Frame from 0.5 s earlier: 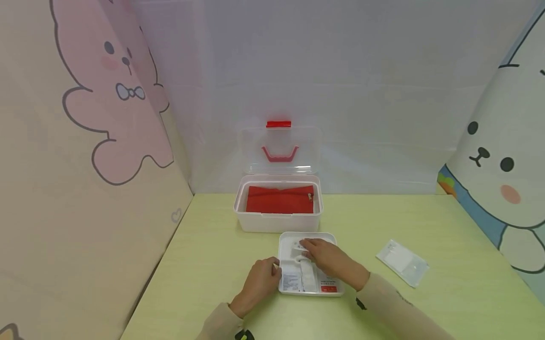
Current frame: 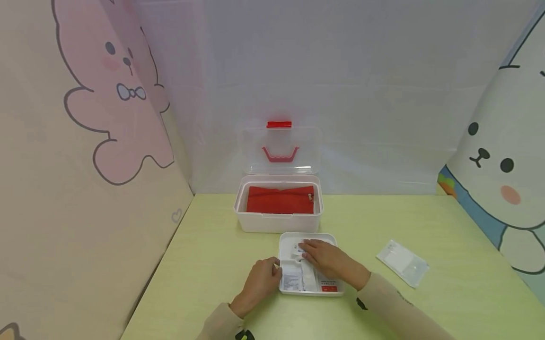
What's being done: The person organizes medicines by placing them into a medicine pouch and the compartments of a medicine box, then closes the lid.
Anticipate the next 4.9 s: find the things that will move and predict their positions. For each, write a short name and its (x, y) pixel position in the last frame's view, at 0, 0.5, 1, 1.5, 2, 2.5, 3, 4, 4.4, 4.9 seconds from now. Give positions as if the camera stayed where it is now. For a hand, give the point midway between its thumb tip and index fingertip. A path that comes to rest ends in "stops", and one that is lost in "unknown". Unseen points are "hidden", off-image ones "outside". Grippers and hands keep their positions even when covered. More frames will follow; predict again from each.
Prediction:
flat white sealed packet: (403, 263) (403, 263) (403, 263) (403, 263) (403, 263) (394, 257) (393, 255) (395, 244) (391, 233) (370, 221)
right hand: (301, 252) (302, 249) (312, 244) (342, 237) (376, 246) (390, 262) (393, 262) (396, 251) (395, 238) (376, 226)

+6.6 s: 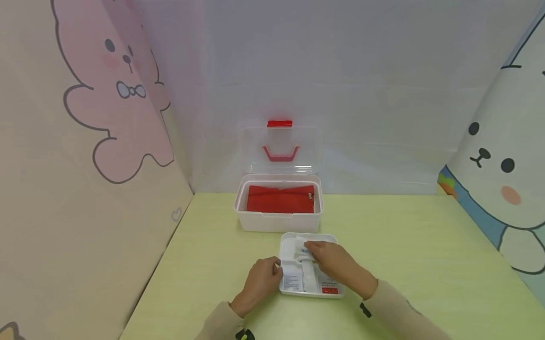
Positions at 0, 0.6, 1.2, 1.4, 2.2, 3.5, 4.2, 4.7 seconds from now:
flat white sealed packet: (304, 248) (303, 248) (304, 247) (305, 247) (319, 249) (319, 249) (327, 250) (325, 249)
white compartment tray: (311, 265) (311, 265) (311, 265) (312, 266) (312, 266) (319, 268) (327, 268) (328, 267)
left hand: (280, 268) (280, 268) (280, 268) (280, 268) (281, 267) (287, 270) (295, 279) (299, 285)
right hand: (307, 252) (304, 253) (304, 253) (306, 250) (342, 255) (351, 277) (359, 270) (358, 261)

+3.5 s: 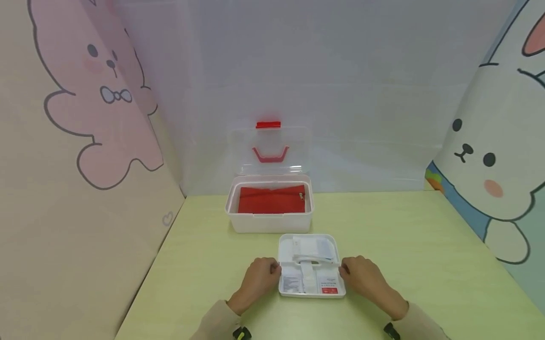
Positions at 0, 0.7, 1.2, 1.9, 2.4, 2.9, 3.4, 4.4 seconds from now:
flat white sealed packet: (313, 248) (318, 249) (315, 248) (307, 252) (303, 257) (299, 262) stops
left hand: (279, 270) (287, 279) (291, 284) (302, 296) (313, 302) (320, 304) (320, 291) (280, 261)
right hand: (342, 274) (350, 268) (348, 258) (338, 248) (329, 244) (318, 243) (317, 240) (342, 261)

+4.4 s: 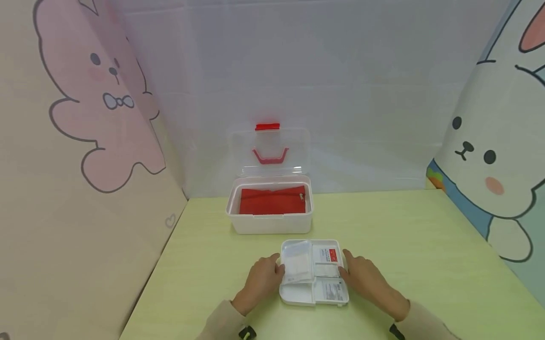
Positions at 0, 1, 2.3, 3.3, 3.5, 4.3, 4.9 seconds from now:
flat white sealed packet: (297, 263) (294, 261) (258, 206) (246, 187) (246, 185) (240, 182) (240, 186)
white compartment tray: (313, 273) (311, 272) (277, 216) (263, 191) (261, 190) (255, 188) (254, 191)
left hand: (281, 261) (277, 262) (239, 212) (230, 190) stops
right hand: (342, 261) (337, 259) (308, 202) (291, 182) (289, 182) (280, 183) (278, 185)

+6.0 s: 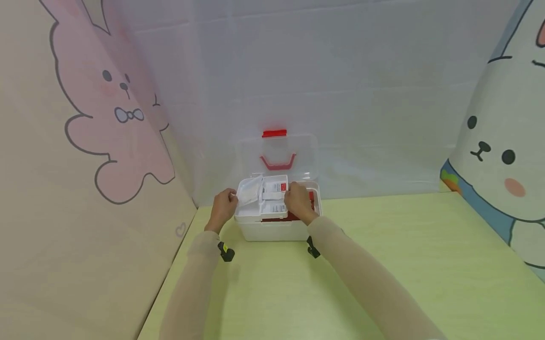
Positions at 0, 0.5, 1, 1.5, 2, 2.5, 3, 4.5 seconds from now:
right hand: (286, 192) (286, 193) (287, 194) (288, 194) (288, 200) (288, 200) (288, 201) (298, 187)

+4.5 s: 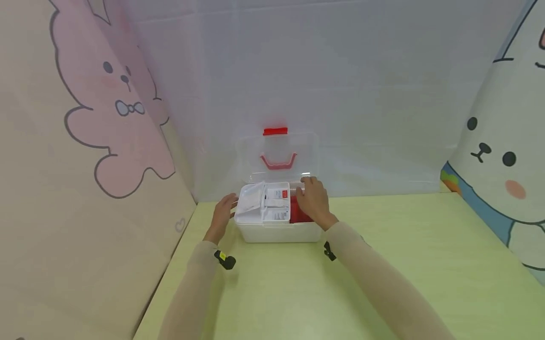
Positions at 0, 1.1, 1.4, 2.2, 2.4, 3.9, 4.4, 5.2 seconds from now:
flat white sealed packet: (250, 199) (253, 199) (258, 198) (281, 200) (286, 200) (293, 220) (294, 225) (293, 227)
white compartment tray: (263, 203) (266, 203) (271, 204) (294, 206) (299, 206) (310, 225) (310, 230) (311, 233)
white medicine box with clear lid: (280, 220) (282, 219) (287, 220) (313, 222) (318, 223) (330, 240) (332, 247) (332, 249)
left hand: (234, 195) (240, 198) (245, 199) (268, 200) unknown
right hand: (299, 184) (320, 193) (326, 193) (352, 196) (357, 196) (372, 212) (375, 218) (376, 219)

